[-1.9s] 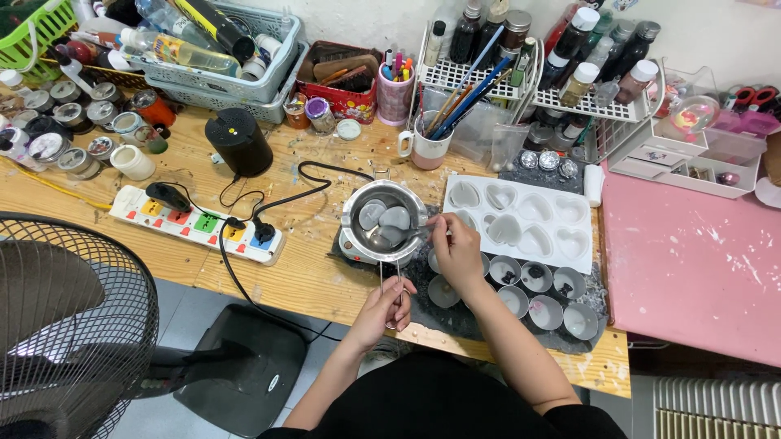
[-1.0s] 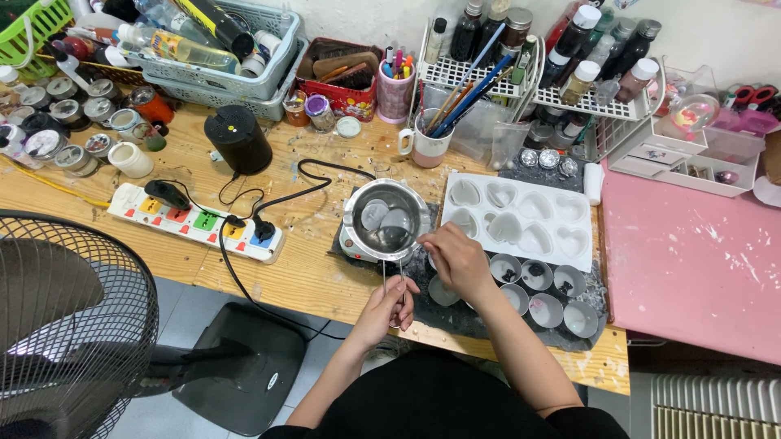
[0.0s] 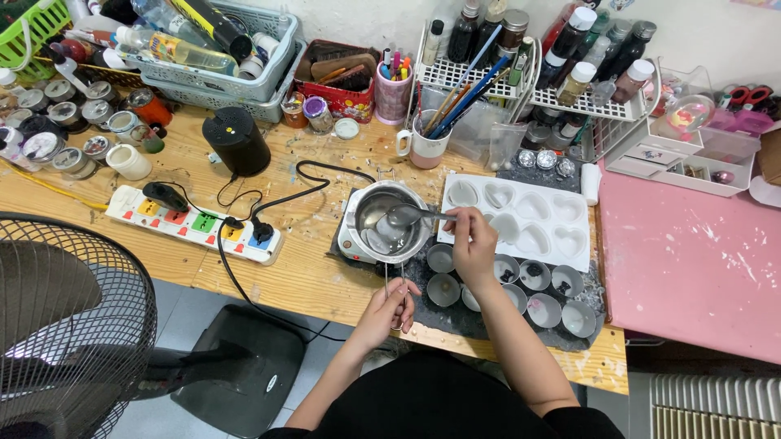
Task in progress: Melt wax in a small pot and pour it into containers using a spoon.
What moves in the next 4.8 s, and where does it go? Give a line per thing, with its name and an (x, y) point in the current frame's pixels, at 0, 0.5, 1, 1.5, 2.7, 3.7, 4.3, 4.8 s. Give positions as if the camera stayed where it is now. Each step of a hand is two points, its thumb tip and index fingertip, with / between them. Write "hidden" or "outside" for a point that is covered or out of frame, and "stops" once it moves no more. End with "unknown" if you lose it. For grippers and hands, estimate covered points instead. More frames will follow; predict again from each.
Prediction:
metal spoon: (423, 215) (411, 236) (418, 235) (423, 215) (405, 228) stops
right hand: (464, 211)/(453, 214) (430, 239)/(426, 238) (449, 219)/(440, 226) (464, 209)/(453, 212) (415, 236)/(415, 231) (419, 224)/(419, 225) stops

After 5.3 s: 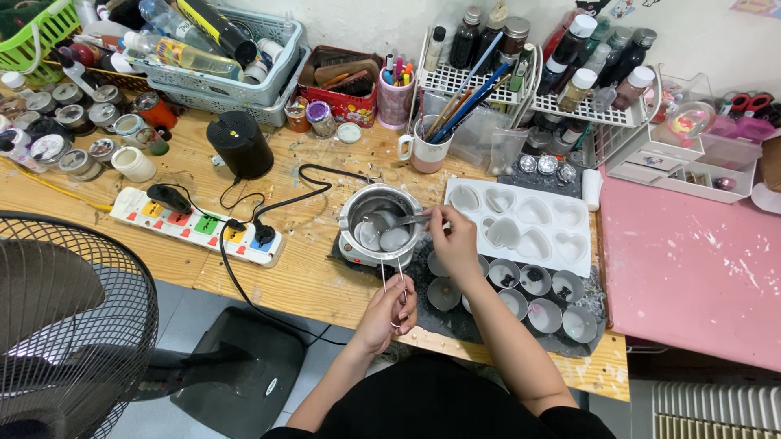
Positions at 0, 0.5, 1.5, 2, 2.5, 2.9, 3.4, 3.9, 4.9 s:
metal spoon: (405, 219) (414, 211) (415, 210) (408, 231) (407, 227) (403, 231) (411, 233) (423, 216) (417, 227)
right hand: (431, 211)/(424, 214) (456, 206)/(444, 207) (453, 201)/(440, 203) (436, 227)/(429, 226) (418, 230)/(414, 227) (432, 226)/(426, 229) (440, 219)/(433, 223) (455, 214)/(447, 214) (454, 210)/(443, 218)

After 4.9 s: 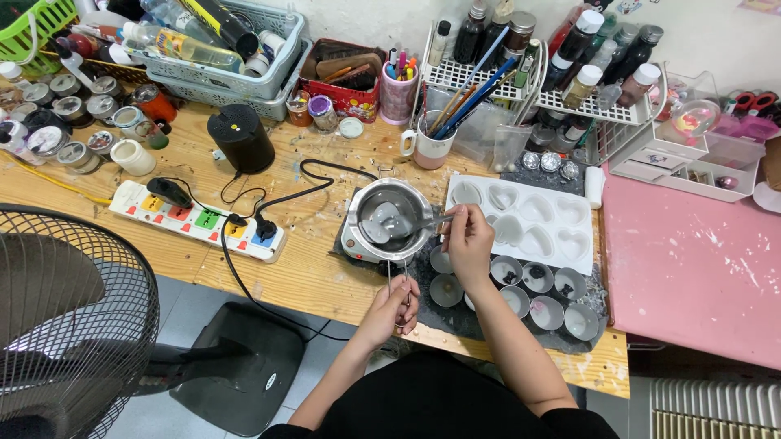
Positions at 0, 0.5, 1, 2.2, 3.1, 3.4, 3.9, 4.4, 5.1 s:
metal spoon: (420, 224) (413, 233) (411, 217) (406, 233) (408, 218) (400, 227) (400, 217) (415, 226) (406, 215)
right hand: (458, 208)/(446, 216) (438, 226)/(434, 230) (419, 227)/(419, 222) (425, 237)/(422, 235) (417, 221)/(419, 218) (413, 228)/(408, 225) (420, 225)/(418, 218) (430, 224)/(428, 222) (418, 224)/(419, 220)

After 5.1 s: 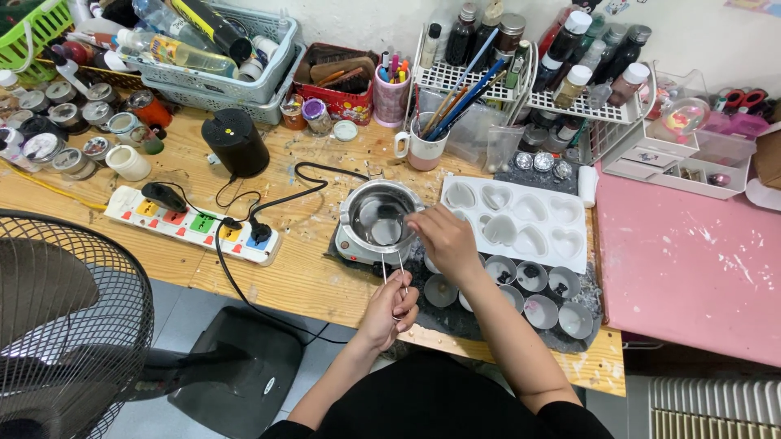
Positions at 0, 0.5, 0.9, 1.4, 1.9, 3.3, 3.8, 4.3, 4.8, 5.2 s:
metal spoon: (399, 216) (404, 215) (401, 227) (403, 221) (402, 224) (396, 225) (392, 230) (388, 222) (390, 225) (394, 227)

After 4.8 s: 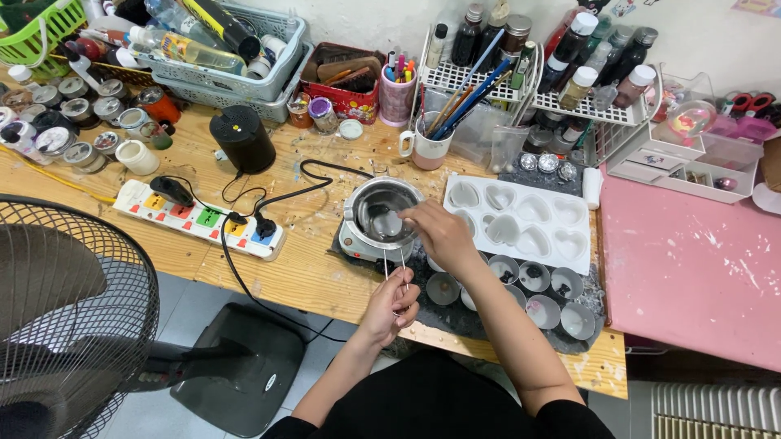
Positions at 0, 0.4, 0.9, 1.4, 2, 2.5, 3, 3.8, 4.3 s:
metal spoon: (395, 221) (400, 223) (400, 224) (400, 224) (406, 226) (405, 227) (405, 227) (408, 219) (417, 221)
right hand: (408, 222)/(404, 216) (409, 221)/(408, 217) (413, 220)/(409, 217) (412, 222)/(407, 219) (425, 223)/(420, 220) (421, 220)/(415, 218) (419, 223)/(415, 220) (420, 222)/(420, 215) (445, 212)/(436, 216)

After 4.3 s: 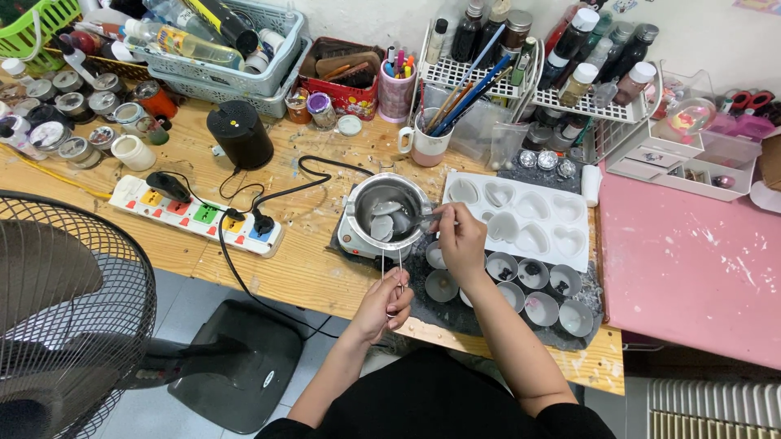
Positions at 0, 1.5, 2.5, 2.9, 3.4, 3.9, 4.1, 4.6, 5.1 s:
metal spoon: (416, 219) (404, 227) (409, 215) (405, 211) (415, 213) (408, 223) (413, 208) (403, 218) (400, 222)
right hand: (445, 210)/(435, 215) (426, 227)/(423, 224) (426, 217)/(422, 214) (428, 208)/(421, 207) (448, 195)/(436, 200) (429, 215)/(425, 216) (437, 210)/(431, 210) (427, 213)/(422, 213) (414, 223)/(413, 220)

